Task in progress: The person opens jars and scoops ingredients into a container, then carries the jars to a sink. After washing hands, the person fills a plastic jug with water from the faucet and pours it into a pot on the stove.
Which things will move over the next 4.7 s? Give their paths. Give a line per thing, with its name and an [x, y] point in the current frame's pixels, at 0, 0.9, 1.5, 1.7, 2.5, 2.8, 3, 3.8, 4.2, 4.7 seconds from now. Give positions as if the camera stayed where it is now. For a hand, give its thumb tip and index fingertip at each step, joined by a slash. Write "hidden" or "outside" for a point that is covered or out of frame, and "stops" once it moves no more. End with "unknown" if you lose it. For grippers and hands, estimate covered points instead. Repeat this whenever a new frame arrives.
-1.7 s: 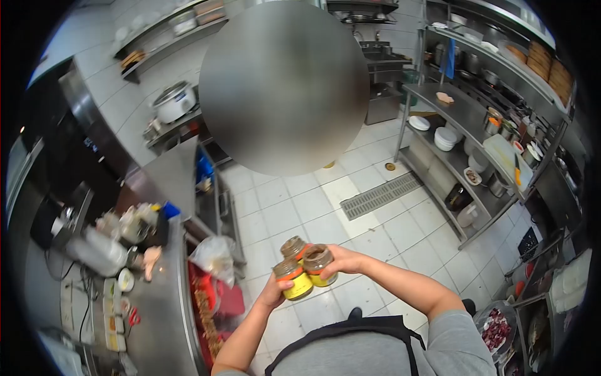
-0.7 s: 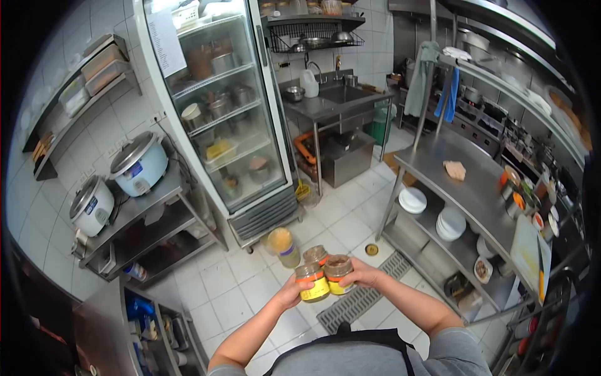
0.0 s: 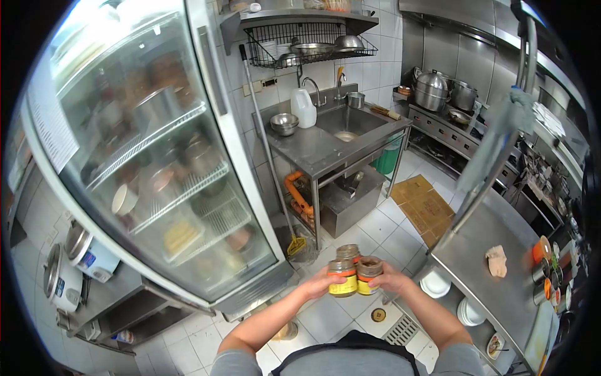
three yellow-labeled glass jars: [353, 273] [321, 143] [314, 129] [314, 133] [315, 128] stops
curved metal faucet spout: [312, 81] [312, 81] [312, 81] [312, 81] [310, 77] [317, 76] [321, 74] stops
left hand: [345, 282]/[352, 267] [318, 145]/[319, 145] [320, 143]/[311, 136] [321, 148]/[306, 143] [313, 143]/[299, 137] [315, 142]/[303, 137] [313, 147]/[301, 141] [315, 133]/[305, 129] [329, 102]/[327, 106] [318, 103]/[322, 109]
right hand: [368, 287]/[357, 265] [332, 144]/[321, 142] [330, 141]/[311, 136] [324, 112]/[318, 108] [312, 81]/[309, 73] [320, 80]/[313, 76] [323, 80]/[317, 75] [318, 100]/[316, 103] [315, 101]/[318, 102] [322, 103]/[320, 104]

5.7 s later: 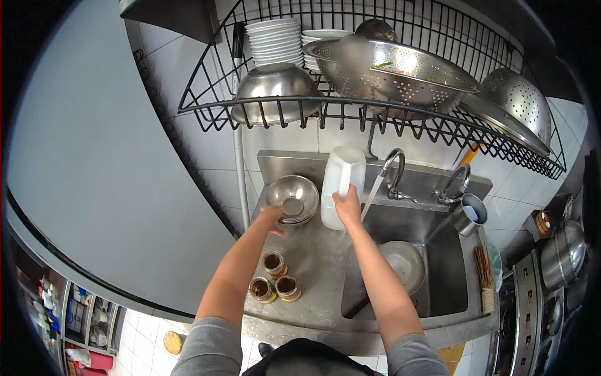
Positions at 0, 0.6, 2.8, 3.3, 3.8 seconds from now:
white plastic jug: [342, 187] [326, 189] [324, 187] [330, 190] [335, 192]
left hand: [284, 215]/[280, 207] [272, 200]/[265, 208] unknown
right hand: [337, 193]/[347, 184] [325, 192]/[330, 186] unknown

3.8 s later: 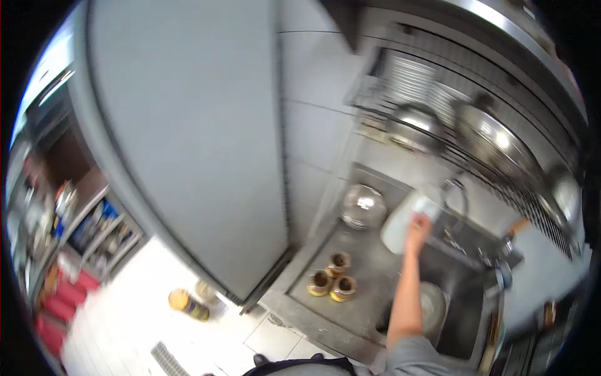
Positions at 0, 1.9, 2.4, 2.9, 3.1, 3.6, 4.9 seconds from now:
left hand: outside/[213, 375] outside [99, 367]/[102, 368] [79, 368]/[82, 370] unknown
right hand: [415, 215]/[419, 216] [134, 284]/[137, 282] [89, 282]/[91, 281] [67, 297]/[69, 297] [58, 294]/[61, 293] unknown

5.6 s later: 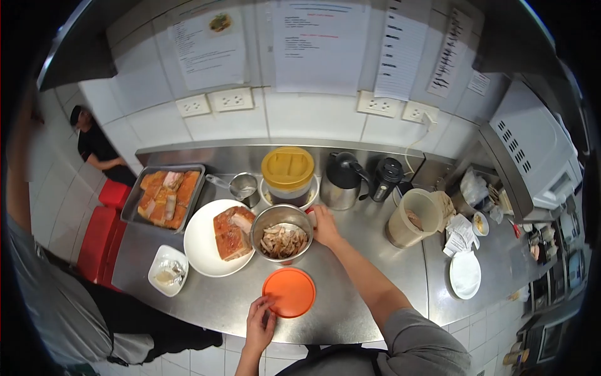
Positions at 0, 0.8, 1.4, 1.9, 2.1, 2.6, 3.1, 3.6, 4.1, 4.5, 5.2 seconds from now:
red jar lids: [312, 217] [445, 324] outside outside outside outside hidden hidden hidden hidden hidden
translucent plastic container with brown paste: [414, 218] [414, 218] [430, 262] [530, 282] [538, 291] [542, 326] [547, 334] hidden hidden hidden hidden
left hand: [273, 315]/[273, 304] [407, 204]/[390, 214] [428, 259]/[424, 254] [531, 289]/[527, 278] [538, 291]/[537, 290] [545, 323]/[540, 326] [549, 332]/[547, 331] unknown
right hand: [309, 227]/[311, 207] [439, 333]/[451, 319] outside outside outside outside unknown

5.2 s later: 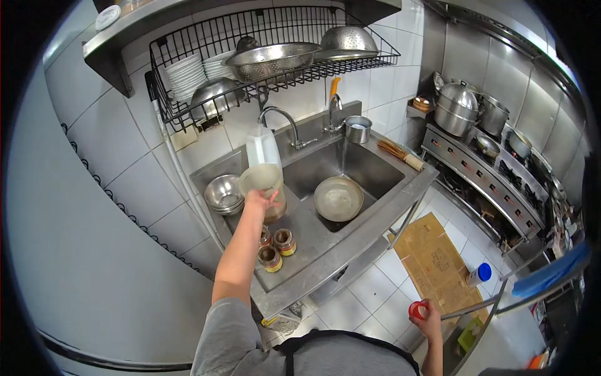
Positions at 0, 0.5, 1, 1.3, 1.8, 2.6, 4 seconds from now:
red jar lids: [418, 310] [387, 221] [295, 226] stops
translucent plastic container with brown paste: [263, 192] [254, 204] stops
left hand: [258, 189]/[262, 193] [253, 203]/[249, 208] [253, 246]/[242, 240] [278, 260]/[251, 263] [280, 253]/[261, 259] [281, 255]/[257, 269] [302, 300]/[293, 296]
right hand: [411, 319]/[422, 304] [389, 229]/[386, 212] [302, 233]/[291, 215] [303, 222]/[289, 202] [348, 153]/[343, 141] [343, 167]/[334, 160] [273, 139]/[260, 130]

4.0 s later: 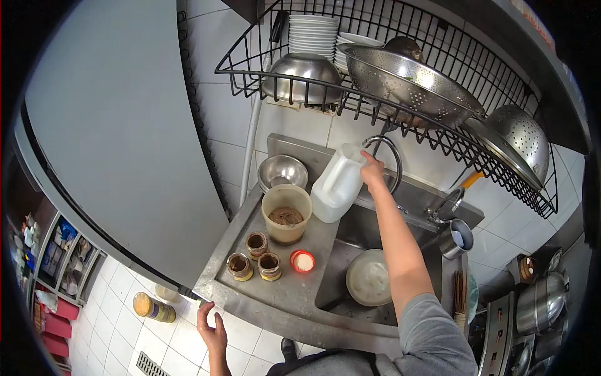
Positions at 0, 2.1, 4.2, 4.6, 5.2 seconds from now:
white plastic jug: [338, 183] [345, 185] hidden hidden [526, 370]
left hand: [216, 316]/[213, 306] [239, 348]/[238, 341] unknown
right hand: [364, 172]/[362, 153] [337, 179]/[340, 181] unknown

